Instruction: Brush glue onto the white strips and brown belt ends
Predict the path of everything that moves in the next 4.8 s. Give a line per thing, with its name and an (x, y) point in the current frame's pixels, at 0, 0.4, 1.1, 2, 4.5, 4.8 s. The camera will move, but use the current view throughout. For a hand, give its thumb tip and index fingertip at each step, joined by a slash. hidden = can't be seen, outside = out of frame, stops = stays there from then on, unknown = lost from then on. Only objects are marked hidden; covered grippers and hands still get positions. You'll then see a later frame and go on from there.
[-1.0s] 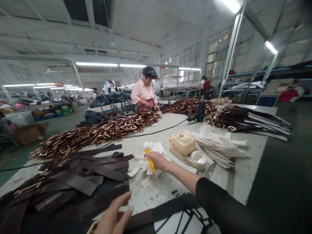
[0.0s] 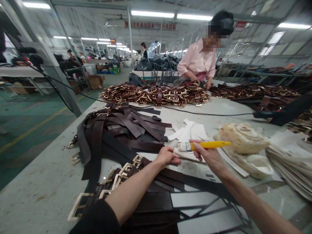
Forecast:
yellow-handled glue brush: (205, 145) (197, 145) (223, 148) (192, 155) hidden hidden
white strip: (188, 156) (190, 158) (189, 157) (180, 148) hidden hidden
left hand: (177, 158)/(177, 152) (177, 156)/(179, 153) (176, 156)/(175, 150) (174, 148)/(173, 144) outside unknown
right hand: (193, 142)/(189, 142) (186, 145)/(187, 150) (211, 149)/(210, 150) (183, 153)/(183, 148) unknown

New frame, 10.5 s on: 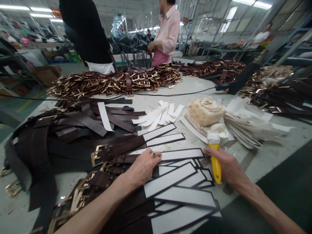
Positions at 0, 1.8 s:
yellow-handled glue brush: (215, 159) (193, 158)
white strip: (181, 155) (158, 178)
brown belt with gold buckle: (134, 159) (122, 182)
left hand: (154, 163)/(162, 165) (106, 194)/(111, 175)
right hand: (213, 158)/(204, 153) (179, 158)/(177, 149)

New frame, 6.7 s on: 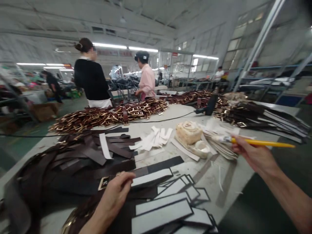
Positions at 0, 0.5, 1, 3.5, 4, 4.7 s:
yellow-handled glue brush: (253, 142) (214, 136) (219, 143) (196, 138) (158, 147) (176, 141)
left hand: (132, 180)/(137, 178) (128, 177)/(131, 179) (126, 181)/(127, 190) (146, 163)/(149, 159) (146, 164)/(147, 161) (145, 165)/(143, 154)
right hand: (236, 137)/(232, 138) (206, 138)/(210, 143) (211, 144)/(213, 146) (193, 138)/(192, 134) (151, 151)/(152, 152) (170, 145)/(172, 147)

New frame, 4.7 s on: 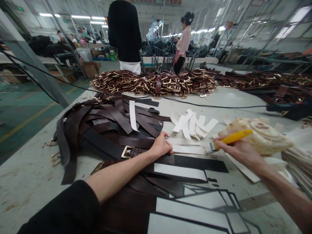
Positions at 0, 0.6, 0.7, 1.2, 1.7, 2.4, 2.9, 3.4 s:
yellow-handled glue brush: (229, 139) (238, 163) (247, 168) (221, 160) (205, 158) (223, 160) (232, 159) (230, 159)
white strip: (189, 150) (192, 145) (195, 147) (197, 160) (192, 163) (196, 164) stops
left hand: (171, 150)/(171, 137) (183, 150)/(177, 134) (185, 152)/(178, 135) (170, 171)/(174, 176) (169, 170)/(173, 174) (172, 171)/(178, 170) stops
right hand: (215, 141)/(214, 143) (221, 163)/(213, 155) (229, 165)/(219, 157) (203, 156)/(199, 152) (195, 157)/(192, 155) (210, 162)/(208, 156) (219, 161)/(218, 154) (218, 160)/(216, 155)

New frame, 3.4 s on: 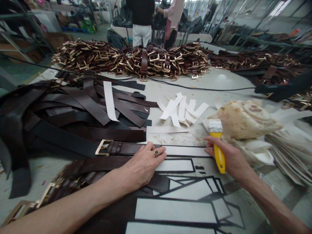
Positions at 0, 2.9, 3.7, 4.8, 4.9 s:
yellow-handled glue brush: (218, 146) hidden (160, 172) (117, 226) outside
white strip: (184, 151) (157, 153) (157, 153) hidden hidden
brown belt with gold buckle: hidden outside (79, 159) (69, 223) (69, 228)
left hand: (157, 165)/(165, 162) outside (78, 167)/(75, 145) outside/(52, 219) outside/(55, 221)

